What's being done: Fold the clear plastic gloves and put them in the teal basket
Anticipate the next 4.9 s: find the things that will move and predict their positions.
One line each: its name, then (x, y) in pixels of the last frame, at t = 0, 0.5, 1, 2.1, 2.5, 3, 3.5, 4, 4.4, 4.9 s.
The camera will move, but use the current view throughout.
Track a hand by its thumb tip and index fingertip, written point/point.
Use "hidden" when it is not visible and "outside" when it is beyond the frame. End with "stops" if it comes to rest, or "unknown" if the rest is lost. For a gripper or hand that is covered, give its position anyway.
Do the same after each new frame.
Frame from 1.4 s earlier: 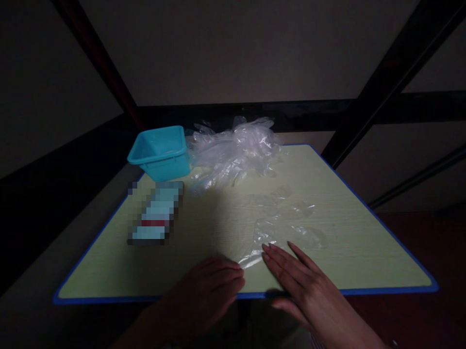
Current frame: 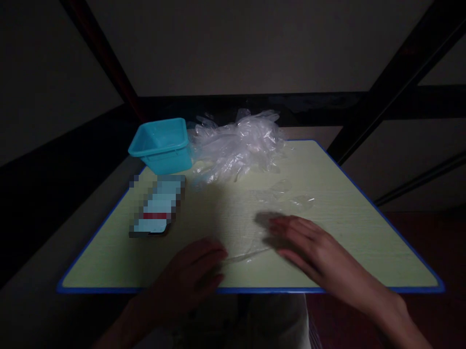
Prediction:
clear plastic glove: (256, 224) (252, 222) (259, 225) (260, 222) (261, 221) (260, 222) (264, 234) (272, 249) (272, 248) (270, 244)
left hand: (216, 268)/(225, 256) (227, 260)/(226, 270) (226, 252)/(229, 254) (234, 321)/(248, 259) (231, 325)/(248, 264) (212, 261)/(220, 218) (223, 267)/(236, 238) (233, 307)/(251, 244) (238, 304)/(263, 249) (243, 267)/(258, 239)
right hand: (276, 250)/(265, 233) (270, 237)/(272, 234) (272, 218)/(265, 210) (252, 326)/(241, 253) (274, 316)/(265, 253) (293, 289)/(287, 242) (310, 249)/(302, 218) (317, 319)/(302, 243) (301, 285)/(279, 260) (302, 292)/(285, 256)

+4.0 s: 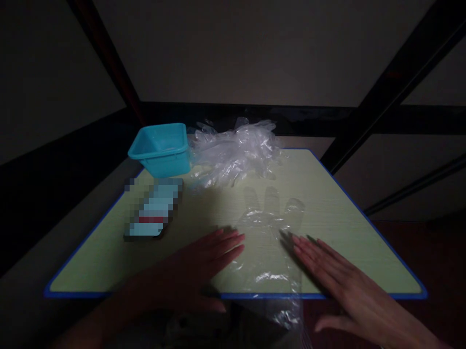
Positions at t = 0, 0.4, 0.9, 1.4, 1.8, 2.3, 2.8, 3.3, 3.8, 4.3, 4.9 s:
clear plastic glove: (267, 254) (266, 253) (265, 249) (265, 255) (267, 257) (268, 257) (266, 257) (267, 254) (273, 247) (276, 229) (272, 222)
left hand: (227, 312)/(246, 248) (231, 310)/(258, 254) (238, 271)/(253, 243) (239, 252)/(244, 248) (240, 252)/(244, 249) (241, 252)/(244, 249) (241, 251)/(244, 249) (243, 246)/(243, 250) (242, 232)/(240, 241) (247, 221)/(243, 230) (248, 220)/(245, 222)
right hand: (308, 325)/(295, 249) (293, 290)/(273, 264) (294, 297)/(278, 260) (308, 287)/(294, 265) (319, 278)/(300, 259) (315, 284)/(292, 258) (298, 277)/(277, 251) (300, 273)/(275, 253) (305, 265)/(277, 251) (299, 228)/(291, 240) (291, 216)/(296, 229)

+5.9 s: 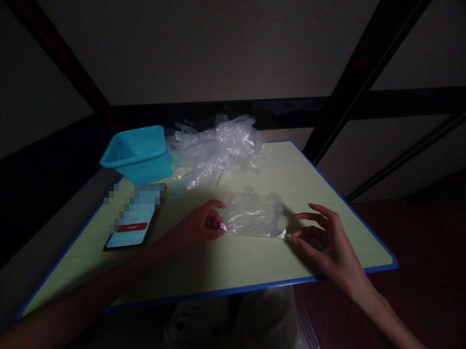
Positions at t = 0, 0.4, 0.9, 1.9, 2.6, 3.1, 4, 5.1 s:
left hand: (224, 232)/(225, 212) (224, 233)/(226, 215) (223, 231)/(226, 214) (224, 222)/(226, 217) (235, 259)/(242, 213) (225, 258)/(230, 209) (224, 257)/(228, 204) (237, 225)/(235, 200)
right hand: (294, 235)/(307, 209) (282, 232)/(293, 207) (282, 233)/(287, 209) (272, 255)/(265, 230) (263, 286)/(251, 233) (250, 289)/(241, 228) (220, 293)/(212, 240) (256, 235)/(260, 207)

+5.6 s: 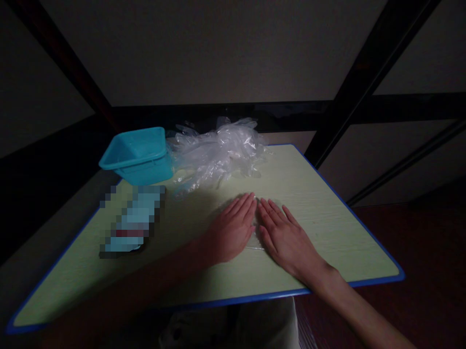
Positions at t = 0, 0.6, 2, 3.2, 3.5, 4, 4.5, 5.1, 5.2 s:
clear plastic glove: (256, 223) (256, 222) (250, 220) (262, 258) (258, 263) (246, 244) (240, 242) (239, 237) (240, 238)
left hand: (254, 225)/(256, 203) (255, 230)/(256, 208) (233, 244)/(240, 238) (217, 244)/(219, 252) (226, 221)/(218, 226) (227, 215)/(227, 209) (234, 201)/(239, 195) (239, 293)/(238, 249) (239, 286)/(238, 250)
right hand: (260, 227)/(256, 206) (257, 232)/(256, 209) (282, 249)/(267, 241) (315, 249)/(312, 254) (279, 219)/(282, 225) (264, 224)/(263, 211) (279, 253)/(261, 242) (275, 288)/(256, 253) (274, 290)/(257, 255)

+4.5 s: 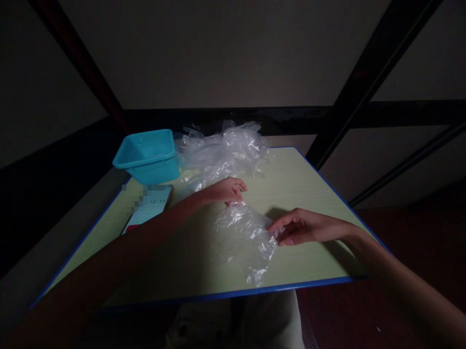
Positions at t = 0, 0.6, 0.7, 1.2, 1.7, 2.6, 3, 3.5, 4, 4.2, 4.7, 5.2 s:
clear plastic glove: (248, 238) (247, 233) (248, 234) (249, 235) (248, 230) (250, 219) (248, 215) (244, 214) (242, 214) stops
left hand: (241, 200)/(246, 194) (249, 285)/(246, 244) (248, 279)/(247, 245) (233, 259)/(245, 245) (232, 255)/(243, 247) (239, 220)/(231, 232) (242, 213)/(233, 222) (225, 230)/(225, 203) (217, 228)/(218, 203) (215, 229)/(217, 204) (206, 230)/(215, 208) (213, 228)/(209, 219)
right hand: (287, 247)/(269, 237) (283, 279)/(264, 248) (283, 281)/(265, 249) (280, 252)/(265, 241) (272, 240)/(257, 238) (263, 213)/(270, 224) (261, 211)/(264, 211) (262, 210)/(261, 206) stops

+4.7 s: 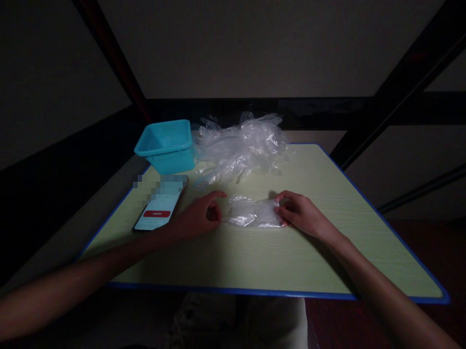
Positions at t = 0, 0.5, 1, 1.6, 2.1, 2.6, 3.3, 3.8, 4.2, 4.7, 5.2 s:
clear plastic glove: (252, 212) (253, 213) (253, 213) (258, 212) (259, 212) (262, 215) (254, 217) (249, 217) (252, 217) stops
left hand: (217, 224)/(227, 202) (224, 223)/(220, 213) (220, 225)/(223, 209) (270, 238)/(270, 214) (274, 246)/(270, 213) (258, 247)/(260, 212) (248, 244)/(250, 211) (245, 246)/(251, 213) (245, 249)/(252, 210) (245, 247)/(252, 210) (245, 245)/(253, 211)
right hand: (275, 210)/(274, 206) (275, 209)/(274, 206) (276, 208)/(273, 202) (276, 216)/(268, 212) (266, 238)/(264, 209) (268, 244)/(266, 210) (247, 237)/(252, 202) (237, 234)/(243, 200) (248, 235)/(251, 204) (251, 235)/(252, 205) (256, 235)/(255, 206)

